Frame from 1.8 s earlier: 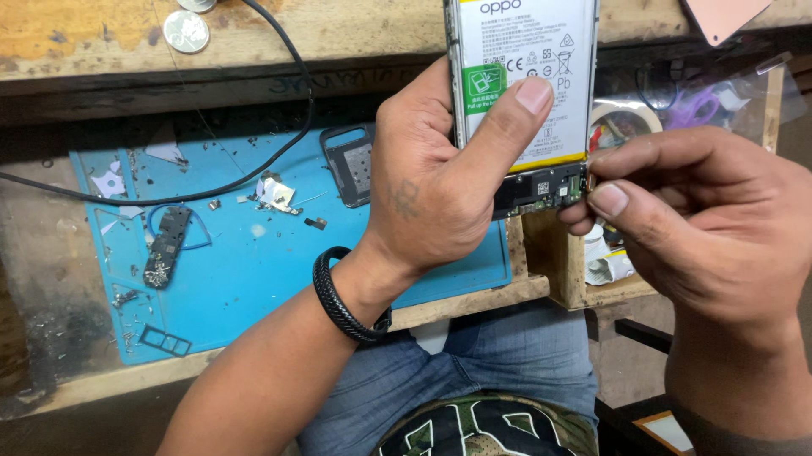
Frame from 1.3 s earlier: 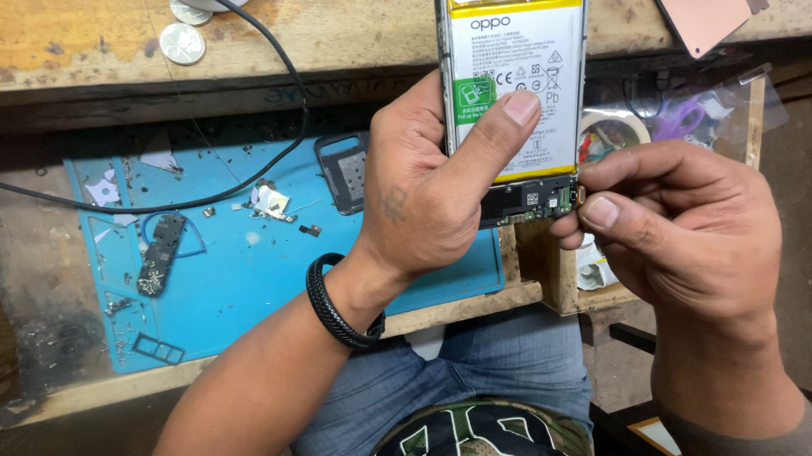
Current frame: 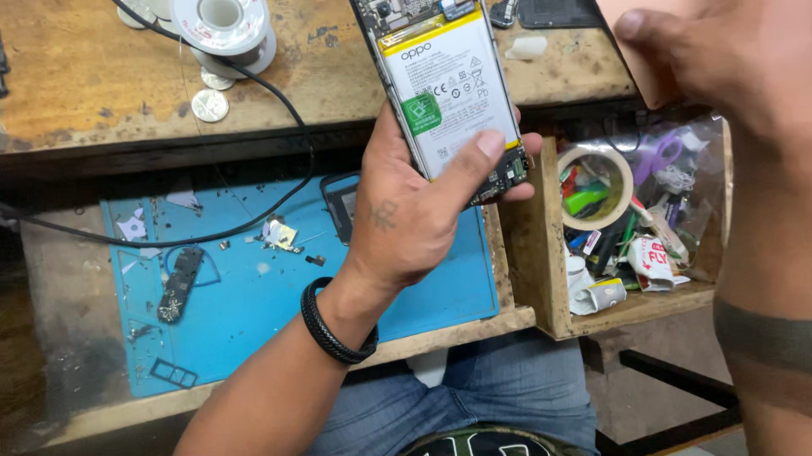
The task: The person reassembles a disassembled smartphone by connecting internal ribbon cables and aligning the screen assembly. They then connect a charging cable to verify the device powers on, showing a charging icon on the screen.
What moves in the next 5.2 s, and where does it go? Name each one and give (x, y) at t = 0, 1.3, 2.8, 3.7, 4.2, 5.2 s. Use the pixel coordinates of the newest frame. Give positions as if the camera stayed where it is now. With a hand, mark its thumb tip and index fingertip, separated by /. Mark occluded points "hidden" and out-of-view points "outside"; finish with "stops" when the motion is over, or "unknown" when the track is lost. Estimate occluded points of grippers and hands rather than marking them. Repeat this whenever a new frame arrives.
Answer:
opened Oppo smartphone: (441, 73) (483, 107) (485, 115) (483, 115) stops
copper-backed screen panel: (653, 44) (620, 238) (598, 229) stops
left hand: (489, 140)/(476, 77) (509, 182)/(483, 101) (508, 178)/(487, 115) (508, 176)/(484, 115) (505, 175)/(481, 112) (501, 173)/(479, 111)
right hand: (635, 21)/(672, 22) (609, 255)/(620, 194) (580, 253)/(619, 193) (580, 256)/(620, 195) (579, 253)/(616, 193) (576, 253)/(612, 192)

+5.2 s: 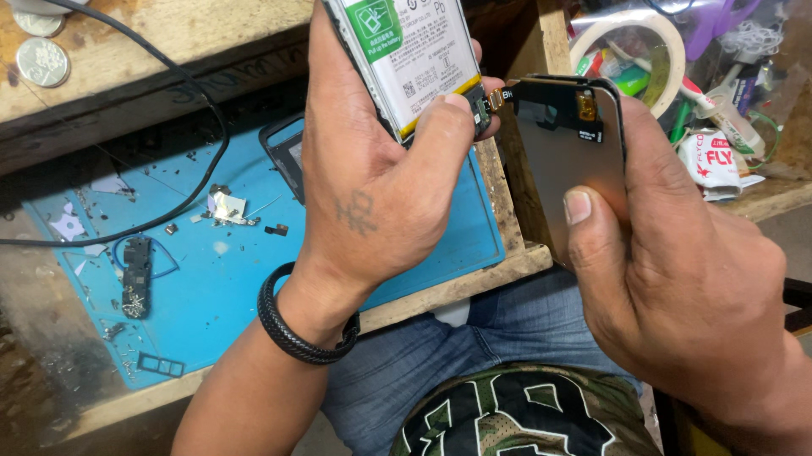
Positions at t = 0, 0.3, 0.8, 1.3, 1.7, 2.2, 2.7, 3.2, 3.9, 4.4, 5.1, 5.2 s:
opened Oppo smartphone: (398, 13) (400, 12) (401, 15) (394, 13) (396, 17) outside outside outside outside outside outside outside
copper-backed screen panel: (568, 174) (569, 173) (567, 172) (572, 169) (571, 169) (708, 58) outside outside stops
left hand: (449, 94)/(404, 2) (447, 96)/(409, 6) (450, 97)/(408, 10) (446, 97)/(400, 2) (445, 97)/(399, 4) (432, 71)/outside (424, 48)/outside (450, 83)/(438, 6) (481, 89)/(439, 25) (461, 87)/(437, 13) (468, 96)/(447, 20) (468, 98)/(446, 21)
right hand: (574, 193)/(622, 96) (575, 193)/(622, 94) (578, 192)/(626, 94) (584, 185)/(635, 86) (583, 187)/(637, 93) (739, 46)/outside unknown

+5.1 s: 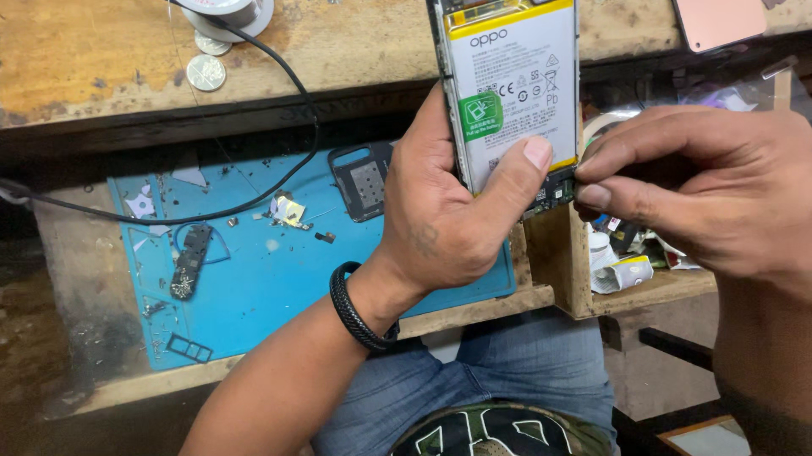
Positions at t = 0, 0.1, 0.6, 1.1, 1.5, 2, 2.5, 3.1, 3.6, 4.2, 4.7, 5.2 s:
opened Oppo smartphone: (510, 66) (514, 68) (510, 77) (513, 94) (509, 93) (488, 92) (464, 70) (481, 76) (505, 75) (494, 61) (499, 70) (478, 64)
left hand: (537, 151)/(525, 101) (537, 152)/(525, 102) (538, 159)/(514, 94) (540, 172)/(509, 113) (539, 171)/(514, 120) (528, 170)/(503, 122) (509, 151)/(486, 104) (523, 156)/(497, 105) (535, 162)/(516, 104) (518, 149)/(514, 104) (521, 157)/(514, 104) (503, 136)/(500, 102)
right hand: (596, 191)/(595, 166) (591, 190)/(592, 167) (587, 178)/(605, 147) (578, 174)/(589, 137) (576, 170)/(580, 132) (563, 174)/(568, 151) (570, 170)/(568, 140) (578, 172)/(579, 136) (581, 177)/(584, 148) (572, 183)/(566, 156) (567, 179)/(568, 150) (588, 174)/(570, 146)

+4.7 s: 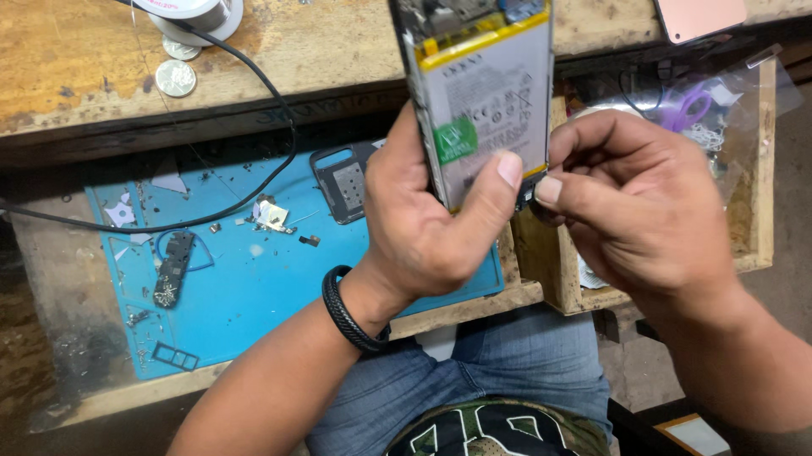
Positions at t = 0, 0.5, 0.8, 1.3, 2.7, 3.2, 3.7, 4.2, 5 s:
opened Oppo smartphone: (480, 76) (458, 70) (464, 73) (475, 73) (561, 99) (576, 105) stops
left hand: (502, 163)/(494, 111) (484, 142)/(482, 108) (490, 149)/(485, 107) (498, 157)/(491, 107) (543, 199)/(549, 132) (553, 204)/(560, 141) (556, 204)/(561, 135) stops
right hand: (551, 182)/(551, 154) (571, 177)/(553, 149) (542, 182)/(546, 152) (542, 190)/(546, 156) (617, 64)/outside (653, 86)/(611, 22) (647, 69)/(618, 2) (654, 80)/(618, 6) (660, 83)/outside

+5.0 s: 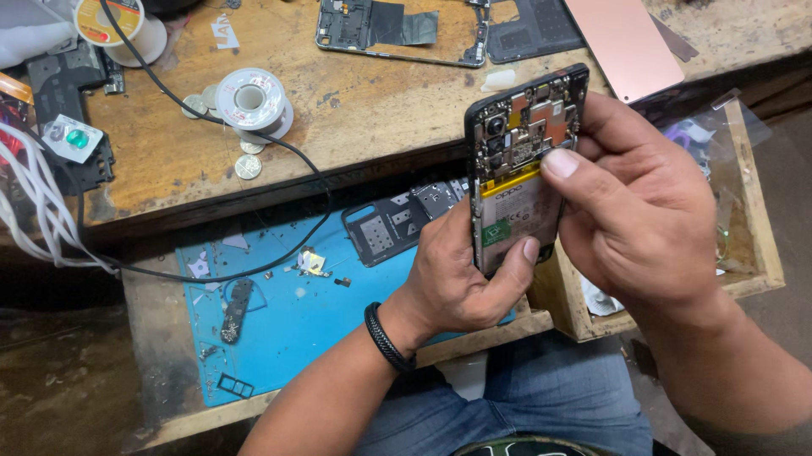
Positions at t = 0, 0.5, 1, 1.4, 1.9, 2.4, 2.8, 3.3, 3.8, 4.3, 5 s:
opened Oppo smartphone: (521, 175) (524, 179) (526, 182) (525, 182) (505, 171) (517, 160) stops
left hand: (529, 246)/(519, 194) (528, 247)/(523, 196) (529, 252)/(527, 196) (529, 252)/(527, 194) (503, 231)/(507, 148) (544, 234)/(482, 121) (544, 233)/(482, 123) (550, 231)/(483, 122) stops
right hand: (564, 155)/(538, 100) (569, 162)/(545, 110) (571, 161)/(543, 120) (568, 163)/(539, 126) (555, 167)/(571, 108) (558, 180)/(544, 146) (561, 179)/(550, 136) (559, 188)/(549, 149) stops

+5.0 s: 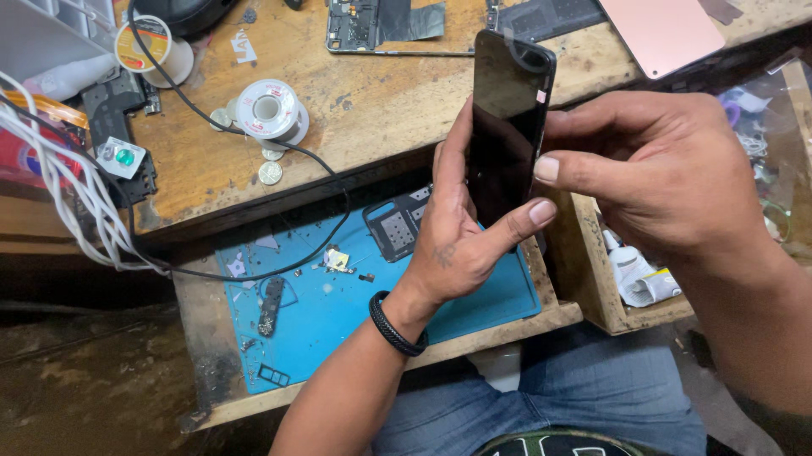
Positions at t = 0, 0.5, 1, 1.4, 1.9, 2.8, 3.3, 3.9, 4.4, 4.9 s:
opened Oppo smartphone: (506, 134) (510, 136) (510, 134) (510, 133) (510, 134) (511, 134) (511, 133) (526, 130) (522, 116) (509, 101)
right hand: (550, 163)/(544, 128) (553, 165)/(548, 131) (553, 166)/(546, 130) (557, 166)/(548, 131) (557, 165)/(549, 131) (554, 165)/(544, 128) (557, 165)/(546, 129) (575, 148)/(557, 93) (570, 167)/(553, 128) (547, 171)/(539, 142)

